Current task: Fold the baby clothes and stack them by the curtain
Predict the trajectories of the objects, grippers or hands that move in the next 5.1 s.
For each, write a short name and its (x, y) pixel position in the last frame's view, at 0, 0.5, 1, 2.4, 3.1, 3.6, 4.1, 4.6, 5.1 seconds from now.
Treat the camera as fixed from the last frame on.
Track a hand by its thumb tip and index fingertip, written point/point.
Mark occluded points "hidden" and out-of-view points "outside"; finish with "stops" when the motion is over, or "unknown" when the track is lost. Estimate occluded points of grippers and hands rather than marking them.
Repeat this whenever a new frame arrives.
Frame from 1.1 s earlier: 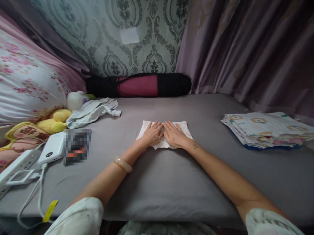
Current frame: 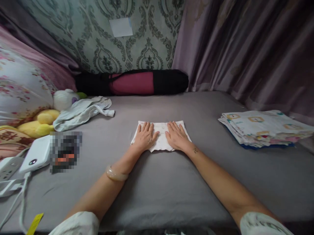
left hand: (158, 133)/(154, 124) (154, 131)/(148, 124) (149, 130)/(145, 124) (128, 123)/(133, 123) (129, 123)/(134, 125) (140, 126)/(141, 121) (155, 137)/(157, 129) (158, 137)/(154, 128) (154, 132)/(150, 125)
right hand: (167, 133)/(168, 124) (171, 130)/(175, 123) (174, 129)/(178, 123) (143, 131)/(147, 123) (134, 132)/(138, 123) (145, 128)/(147, 121) (157, 135)/(156, 126) (165, 132)/(166, 125) (169, 130)/(171, 124)

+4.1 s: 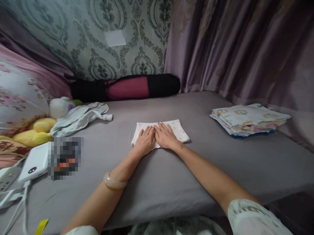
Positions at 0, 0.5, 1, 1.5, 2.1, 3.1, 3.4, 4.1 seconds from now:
folded white baby garment with small print: (160, 133) (160, 133) (160, 133) (160, 133) (162, 135) (160, 135) (161, 132) (261, 104)
left hand: (154, 136)/(155, 128) (157, 135)/(153, 127) (153, 131)/(148, 126) (140, 130)/(136, 129) (150, 132)/(146, 126) (145, 130)/(139, 133) (148, 121)/(142, 125) (229, 98)/(226, 101)
right hand: (156, 134)/(154, 126) (163, 130)/(164, 124) (167, 128)/(168, 123) (183, 126)/(183, 125) (174, 129)/(171, 122) (180, 132)/(181, 134) (182, 128)/(182, 130) unknown

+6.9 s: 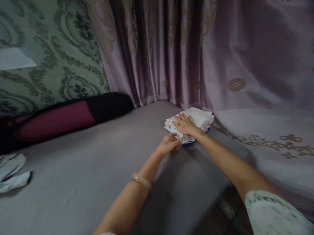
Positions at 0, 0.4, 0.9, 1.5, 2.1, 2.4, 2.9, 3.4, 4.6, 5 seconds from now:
white long-sleeved baby shirt with bear: (12, 172) (12, 172) (12, 172) (12, 172) (12, 172) (12, 172) outside outside (78, 137) (48, 168)
left hand: (183, 140)/(179, 136) (119, 155)/(120, 152) (75, 172)/(79, 170) (3, 202)/(14, 195) unknown
right hand: (174, 121)/(176, 116) (174, 125)/(174, 118) (144, 139)/(144, 135) (99, 176)/(102, 164) (100, 175)/(101, 164) (100, 176)/(102, 163) (100, 175)/(101, 164) (100, 175)/(101, 163) (80, 143)/(97, 127) (70, 145)/(71, 142)

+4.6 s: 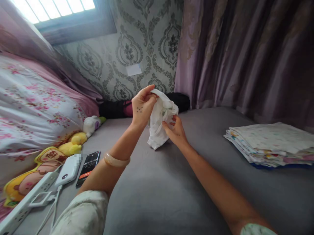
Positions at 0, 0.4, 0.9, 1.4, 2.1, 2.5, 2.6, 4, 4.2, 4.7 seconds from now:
white long-sleeved baby shirt with bear: (160, 119) (135, 133) (136, 148) (163, 161) (152, 143) (158, 117) (156, 121) (159, 184) (165, 173) (164, 160)
left hand: (157, 96)/(156, 87) (124, 103)/(123, 95) (123, 125)/(125, 126) (145, 130)/(145, 127) (135, 109)/(132, 110) (142, 105)/(139, 106) (142, 100)/(141, 103) (138, 120)/(138, 124) (149, 135)/(148, 138) (150, 132)/(148, 133)
right hand: (163, 122)/(172, 116) (159, 122)/(158, 120) (163, 130)/(164, 125) (184, 132)/(182, 129) (184, 112)/(187, 114) (185, 101)/(184, 101) (184, 97)/(185, 100) (184, 117)/(183, 121) (179, 133)/(178, 135) (173, 132)/(175, 134)

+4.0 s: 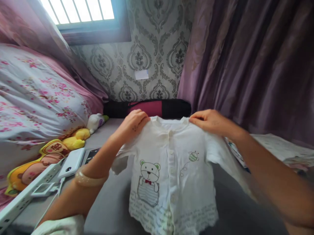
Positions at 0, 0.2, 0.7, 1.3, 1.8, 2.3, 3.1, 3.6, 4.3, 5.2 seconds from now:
white long-sleeved baby shirt with bear: (171, 171) (168, 171) (165, 161) (164, 151) stops
left hand: (150, 119)/(148, 123) (153, 135)/(152, 139) (152, 133)/(151, 134) (153, 128)/(152, 131) (155, 129)/(154, 130) (154, 129)/(152, 129) (178, 137)/(180, 135) (182, 138)/(180, 133) stops
right hand: (190, 120)/(188, 123) (181, 135)/(180, 138) (175, 135)/(176, 137) (172, 129)/(173, 131) (171, 128)/(171, 129) (178, 125)/(177, 130) (204, 144)/(205, 145) (218, 141)/(216, 141) (217, 143)/(218, 144) (213, 141)/(214, 139)

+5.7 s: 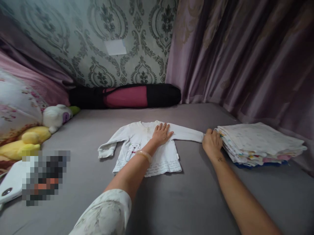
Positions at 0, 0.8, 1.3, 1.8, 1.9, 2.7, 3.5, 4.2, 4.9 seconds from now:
white long-sleeved baby shirt with bear: (147, 148) (148, 148) (148, 148) (149, 147) (150, 146) (151, 146) (150, 146) (151, 147) (153, 147)
left hand: (173, 133)/(170, 125) (131, 133)/(130, 127) (110, 138)/(103, 136) (110, 147)/(105, 146) (110, 148)/(105, 147) (82, 146)/(88, 140) (93, 135)/(88, 139) (87, 130)/(85, 135) (87, 137)/(86, 136)
right hand: (208, 134)/(207, 132) (162, 128)/(167, 122) (150, 127)/(156, 122) (131, 130)/(135, 124) (131, 130)/(135, 124) (128, 132)/(132, 125) stops

